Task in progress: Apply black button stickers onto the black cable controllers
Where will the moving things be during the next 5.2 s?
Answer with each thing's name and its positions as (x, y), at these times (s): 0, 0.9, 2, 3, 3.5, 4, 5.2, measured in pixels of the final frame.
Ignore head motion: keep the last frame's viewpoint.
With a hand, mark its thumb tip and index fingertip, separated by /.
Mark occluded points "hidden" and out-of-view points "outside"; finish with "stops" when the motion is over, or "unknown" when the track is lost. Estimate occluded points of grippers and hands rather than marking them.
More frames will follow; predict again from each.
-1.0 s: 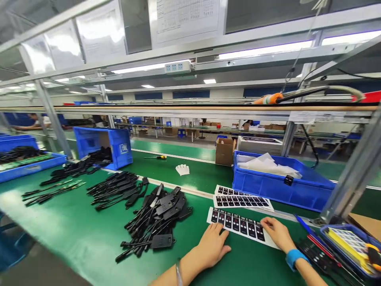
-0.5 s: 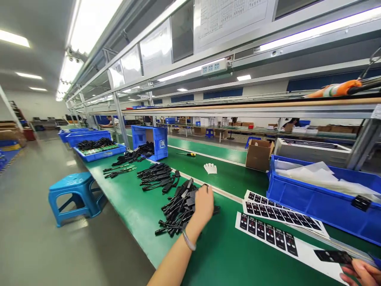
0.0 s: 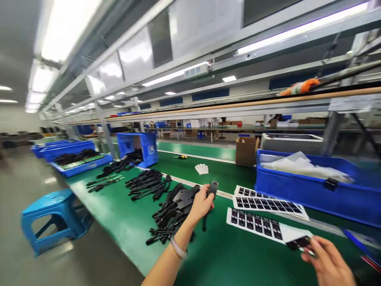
black cable controller: (212, 191) (274, 263) (276, 267) (271, 263) (265, 252) (279, 247) (353, 276)
black button sticker: hidden (277, 265) (277, 269) (271, 262) (265, 252) (278, 246) (353, 276)
left hand: (212, 196)/(212, 190) outside/(276, 260) (284, 283)/(279, 261) (267, 250)/(276, 260) (268, 250)/(268, 249) (266, 252)/(263, 237) unknown

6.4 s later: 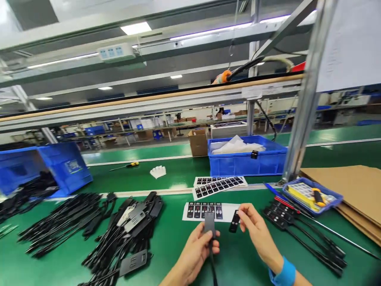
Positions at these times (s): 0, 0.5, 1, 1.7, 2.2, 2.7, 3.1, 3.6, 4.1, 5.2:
black cable controller: (210, 225) (217, 241) (227, 244) (226, 243) (226, 243) (225, 242) (222, 241) (221, 238) (220, 239) (223, 230)
black button sticker: (235, 222) (235, 231) (229, 244) (228, 246) (228, 246) (228, 245) (224, 243) (222, 240) (222, 242) (223, 231)
left hand: (216, 229)/(212, 223) (230, 249)/(224, 235) (238, 271)/(230, 235) (237, 263)/(233, 237) (237, 261)/(233, 237) (230, 252)/(235, 239) (220, 235)/(231, 238) (219, 233)/(226, 231) (224, 248)/(226, 233) (216, 232)/(219, 225)
right hand: (239, 210)/(238, 213) (235, 217)/(235, 220) (229, 228)/(230, 230) (226, 233)/(227, 234) (226, 233)/(227, 234) (226, 230)/(228, 224) (221, 245)/(219, 226) (225, 235)/(219, 222) (224, 238)/(218, 221) (223, 241)/(217, 218)

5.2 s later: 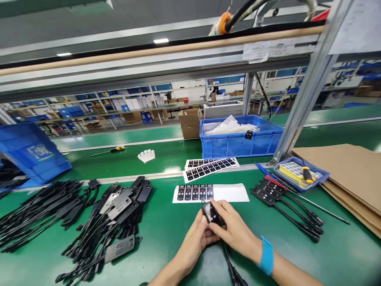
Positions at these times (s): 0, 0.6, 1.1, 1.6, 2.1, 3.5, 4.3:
black cable controller: (213, 215) (256, 199) (259, 205) stops
black cable controller: (120, 248) (120, 248) (120, 248) (120, 248) (122, 251) (219, 226) (221, 227)
black button sticker: (213, 214) (238, 209) (259, 205) stops
black button sticker: (210, 191) (210, 191) (210, 191) (223, 196) (223, 205) (221, 226) (223, 227)
left hand: (206, 216)/(210, 206) (200, 216)/(199, 203) (188, 223)/(200, 207) (164, 203)/(169, 188) (137, 236)/(122, 222) (227, 250)/(222, 224) (228, 242)/(224, 223)
right hand: (213, 222)/(207, 201) (259, 199)/(249, 191) (216, 193)/(212, 192) (230, 195)/(231, 192) (229, 206)/(230, 202) (220, 213)/(224, 214) (220, 216)/(224, 216)

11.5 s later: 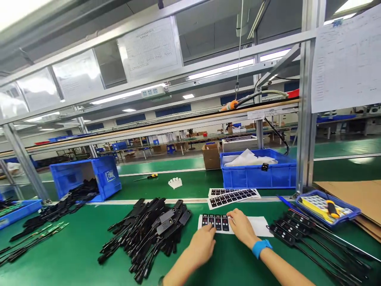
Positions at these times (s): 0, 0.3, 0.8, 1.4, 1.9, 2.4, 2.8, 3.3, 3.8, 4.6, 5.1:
black cable controller: (185, 218) (185, 218) (181, 214) (224, 237) (234, 243) (238, 247) (239, 246) (239, 246) (239, 248) (237, 247) (232, 239)
black button sticker: (226, 223) (225, 224) (239, 225) (243, 228) (239, 236) (239, 245) (239, 246) (239, 245) (239, 247) (237, 246) (232, 239)
left hand: (210, 242)/(214, 231) (212, 251)/(218, 231) (185, 216)/(185, 211) (229, 232)/(227, 235) (241, 258)/(235, 240) (245, 265)/(241, 245) (244, 258)/(242, 246) (244, 257)/(242, 245) (245, 261)/(242, 249) (234, 240)/(238, 248) (229, 234)/(233, 241)
right hand: (230, 219)/(227, 218) (226, 215)/(225, 218) (245, 223)/(246, 222) (248, 222)/(248, 224) (243, 227)/(244, 234) (239, 234)/(240, 240) (239, 236)/(240, 237) (240, 236)/(241, 234) (240, 236)/(241, 233) (238, 236)/(237, 236) (233, 250)/(229, 228)

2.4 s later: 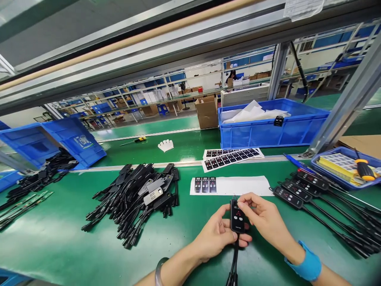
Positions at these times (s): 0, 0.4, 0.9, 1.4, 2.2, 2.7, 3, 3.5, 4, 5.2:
black cable controller: (237, 216) (238, 216) (238, 216) (238, 218) (237, 218) (230, 212) (230, 213) (257, 179) (294, 200) (294, 200)
black cable controller: hidden hidden hidden hidden hidden hidden (174, 175) (174, 175) (174, 175) (181, 182)
black button sticker: (238, 216) (239, 216) (239, 216) (239, 218) (237, 218) (230, 212) (230, 212) (256, 178) (294, 200) (294, 200)
black button sticker: (213, 185) (213, 185) (213, 185) (213, 185) (213, 185) (213, 185) (213, 185) (213, 185) (213, 185) (237, 192)
left hand: (244, 238)/(239, 210) (244, 231)/(240, 211) (245, 231)/(240, 210) (245, 233)/(239, 214) (232, 212)/(235, 213) (226, 204)/(230, 206) (233, 209)/(231, 203) (227, 210)/(229, 197) (214, 212)/(220, 194) (186, 183)/(182, 176)
right hand: (239, 203)/(238, 206) (239, 205)/(238, 203) (239, 204)/(240, 199) (239, 204)/(240, 198) (236, 203)/(234, 199) (230, 220)/(226, 192) (231, 208)/(226, 192) (264, 189)/(259, 174) (245, 189)/(238, 184) (242, 190)/(241, 191)

